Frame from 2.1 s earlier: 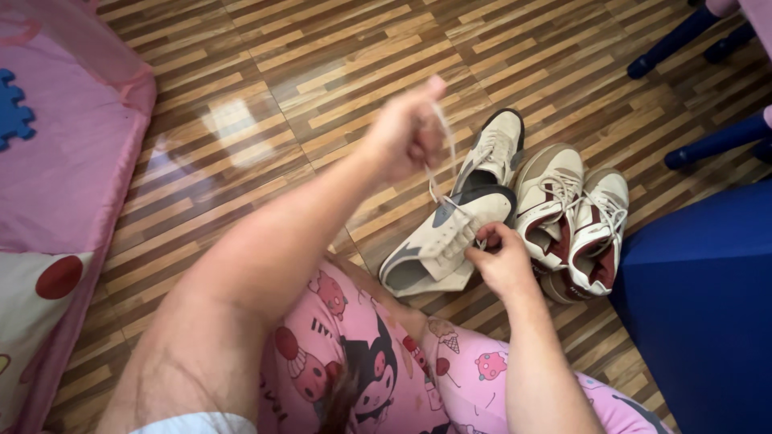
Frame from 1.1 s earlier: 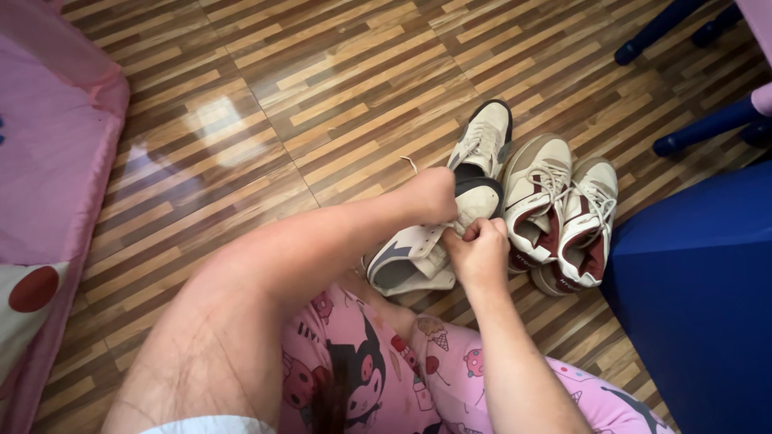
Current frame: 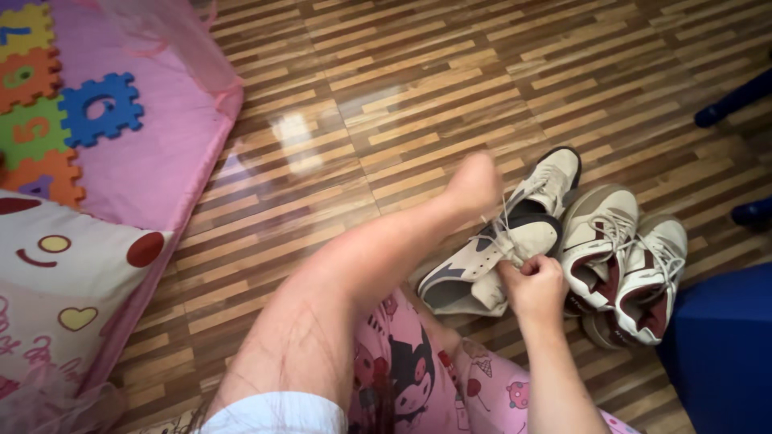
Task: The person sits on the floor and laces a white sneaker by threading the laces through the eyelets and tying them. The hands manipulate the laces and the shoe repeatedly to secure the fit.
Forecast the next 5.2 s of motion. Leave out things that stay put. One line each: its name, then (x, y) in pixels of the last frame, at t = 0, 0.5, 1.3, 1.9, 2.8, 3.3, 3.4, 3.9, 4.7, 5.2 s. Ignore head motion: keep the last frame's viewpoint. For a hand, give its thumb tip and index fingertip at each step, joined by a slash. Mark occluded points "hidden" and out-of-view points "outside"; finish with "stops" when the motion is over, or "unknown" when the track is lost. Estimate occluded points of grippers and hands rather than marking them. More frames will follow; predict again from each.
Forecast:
white shoelace: (502, 224) (491, 217) (480, 217) (520, 244) (500, 235) (514, 256) (514, 256) (506, 237) (549, 241) (513, 249)
left hand: (501, 178)/(496, 176) (485, 165)/(477, 153) (435, 181)/(437, 171) (492, 227)/(500, 221) (475, 224)/(488, 221) (484, 230)/(492, 220) (481, 231)/(492, 220) (481, 230)/(502, 227) (485, 229)/(498, 226) (498, 243)/(503, 240)
right hand: (505, 263)/(526, 277) (504, 261)/(527, 277) (510, 262)/(530, 256) (549, 257)/(559, 251) (501, 245)/(516, 241) (510, 266)/(513, 244) (512, 268)/(513, 247) (505, 260)/(516, 245) (602, 240)/(598, 233) (505, 255)/(520, 246)

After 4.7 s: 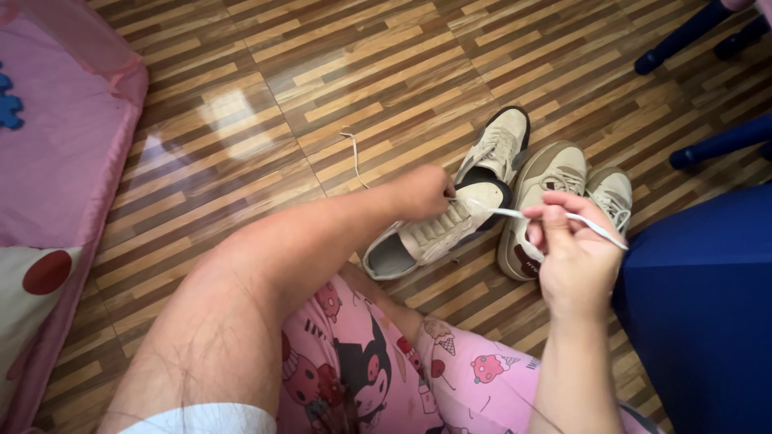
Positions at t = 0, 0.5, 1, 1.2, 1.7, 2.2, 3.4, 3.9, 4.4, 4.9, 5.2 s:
white sneaker with dark gray trim: (434, 231) (433, 245) (441, 245) (449, 244) (443, 241) (440, 240) (440, 236) (440, 233) (439, 231) (438, 236) (439, 238)
white shoelace: (501, 211) (467, 222) (476, 221) (479, 216) (472, 215) (469, 214) (462, 224) (463, 231) (458, 241) (459, 253) (444, 259)
left hand: (440, 203)/(453, 199) (454, 216)/(459, 213) (463, 216)/(464, 213) (465, 212)/(465, 211) (453, 212)/(455, 205) (452, 213)/(455, 208) (445, 208)/(449, 197) (435, 198)/(443, 193) (435, 196)/(444, 193) (447, 205)/(444, 206) (449, 210)/(445, 209)
right hand: (552, 205)/(547, 198) (460, 229)/(474, 219) (465, 221)/(477, 216) (473, 217)/(483, 209) (473, 224)/(477, 221) (456, 223)/(465, 212) (468, 230)/(467, 235) (468, 255)/(467, 260) (468, 298)/(465, 303) (482, 313)/(475, 317) (460, 306)/(454, 310)

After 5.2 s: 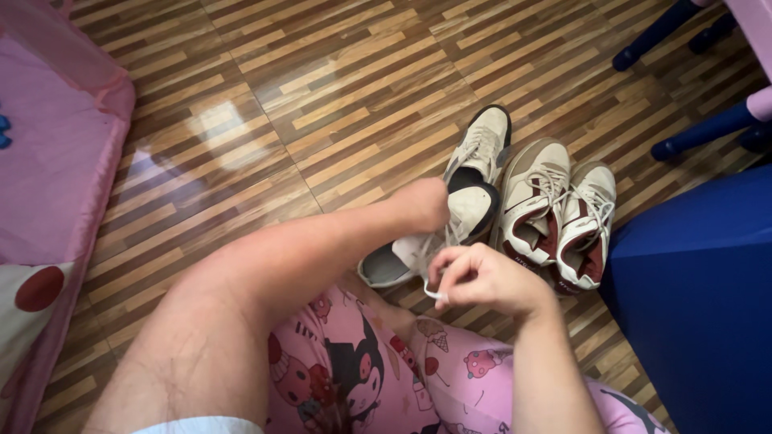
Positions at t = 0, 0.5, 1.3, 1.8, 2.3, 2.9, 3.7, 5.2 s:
white sneaker with dark gray trim: (429, 239) (428, 249) (429, 239) (429, 239) (429, 239) (429, 239) (436, 239) (483, 204)
white shoelace: (434, 259) (446, 262) (479, 220) (448, 214) (447, 214) (453, 209) (443, 198) (487, 186)
left hand: (439, 210)/(435, 210) (446, 243)/(440, 235) (404, 302)/(419, 308) (282, 120)/(303, 139) (426, 103)/(432, 91) (415, 63)/(423, 69) (435, 132)/(436, 162) (460, 180)/(460, 185)
right hand: (450, 305)/(445, 309) (469, 269)/(460, 270) (541, 207)/(560, 192) (574, 189)/(631, 180) (532, 195)/(553, 183) (539, 149)/(540, 138) (452, 258)/(485, 225) (516, 223)/(519, 204)

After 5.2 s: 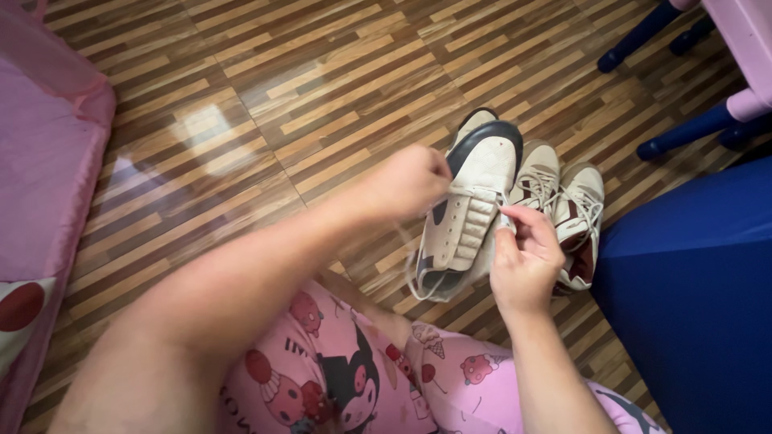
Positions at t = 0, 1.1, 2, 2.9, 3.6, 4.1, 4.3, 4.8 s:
white sneaker with dark gray trim: (468, 211) (483, 178) (473, 187) (474, 206) (463, 208) (460, 216) (459, 223) (456, 229)
white shoelace: (473, 193) (452, 173) (474, 171) (512, 231) (486, 245) (500, 245) (499, 245) (514, 235)
left hand: (446, 187)/(447, 192) (507, 191)/(500, 215) (522, 229)/(514, 234) (550, 337)/(542, 323) (457, 184)/(459, 180) (454, 188)/(452, 189) (461, 210)/(447, 183) (477, 203)/(479, 198)
right hand: (503, 228)/(505, 210) (488, 216)/(504, 211) (493, 218)/(514, 205) (498, 219)/(510, 199) (481, 221)/(490, 204) (492, 223)/(487, 217) (489, 228)/(486, 223) (487, 218)/(491, 185)

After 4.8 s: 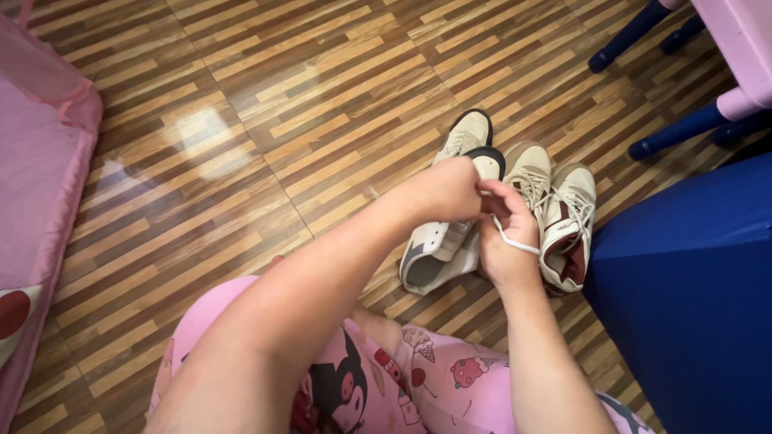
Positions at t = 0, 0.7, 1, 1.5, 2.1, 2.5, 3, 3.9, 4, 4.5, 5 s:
white shoelace: (504, 236) (497, 239) (528, 232) (484, 217) (469, 220) (470, 208) (470, 206) (466, 202) (466, 201) (443, 179) (422, 181)
left hand: (468, 204)/(470, 199) (537, 191)/(542, 188) (477, 193)/(482, 182) (447, 204)/(448, 199) (452, 204)/(459, 202) (458, 202)/(467, 200) (460, 203)/(466, 200) (460, 202)/(460, 201) (456, 199)/(457, 200) (375, 99)/(385, 99) (211, 33)/(214, 32)
right hand: (478, 219)/(481, 186) (555, 202)/(536, 203) (593, 203)/(583, 210) (478, 206)/(482, 206) (481, 204)/(482, 200) (469, 211)/(476, 211) (471, 212)/(476, 214) (467, 207)/(471, 204) (466, 206)/(471, 203) (463, 237)/(500, 195) (496, 228)/(499, 228)

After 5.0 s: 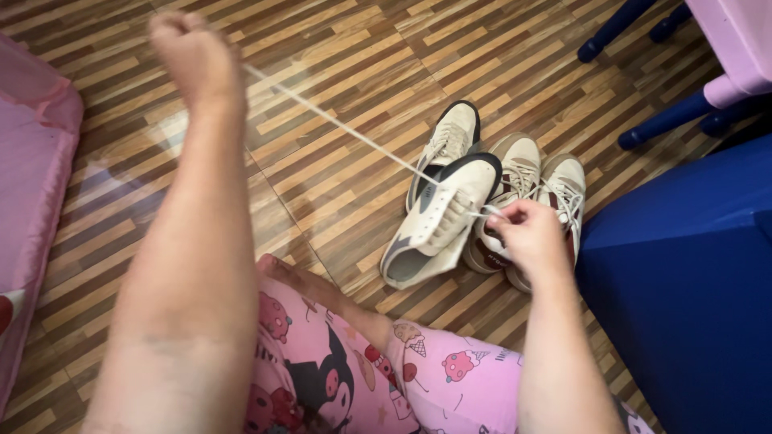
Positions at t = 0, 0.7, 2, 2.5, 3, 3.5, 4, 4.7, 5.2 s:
white sneaker with dark gray trim: (442, 221) (427, 207) (428, 213) (425, 219) (423, 213) (425, 214) (427, 218) (423, 211) (419, 217)
white shoelace: (416, 172) (437, 187) (438, 189) (445, 196) (434, 191) (429, 191) (438, 192) stops
left hand: (194, 21)/(197, 21) (405, 176)/(409, 159) (416, 190)/(415, 183) (424, 189)/(429, 185) (417, 219)/(408, 209) (399, 212)/(398, 203) (419, 178)/(418, 182) (413, 172)/(408, 175) (418, 218)/(436, 178)
right hand: (492, 220)/(495, 220) (449, 197)/(462, 173) (462, 216)/(449, 195) (457, 208)/(457, 192) (411, 254)/(441, 206) (440, 243)/(438, 221) (439, 257)/(448, 218) (420, 249)/(448, 199) (432, 253)/(451, 200)

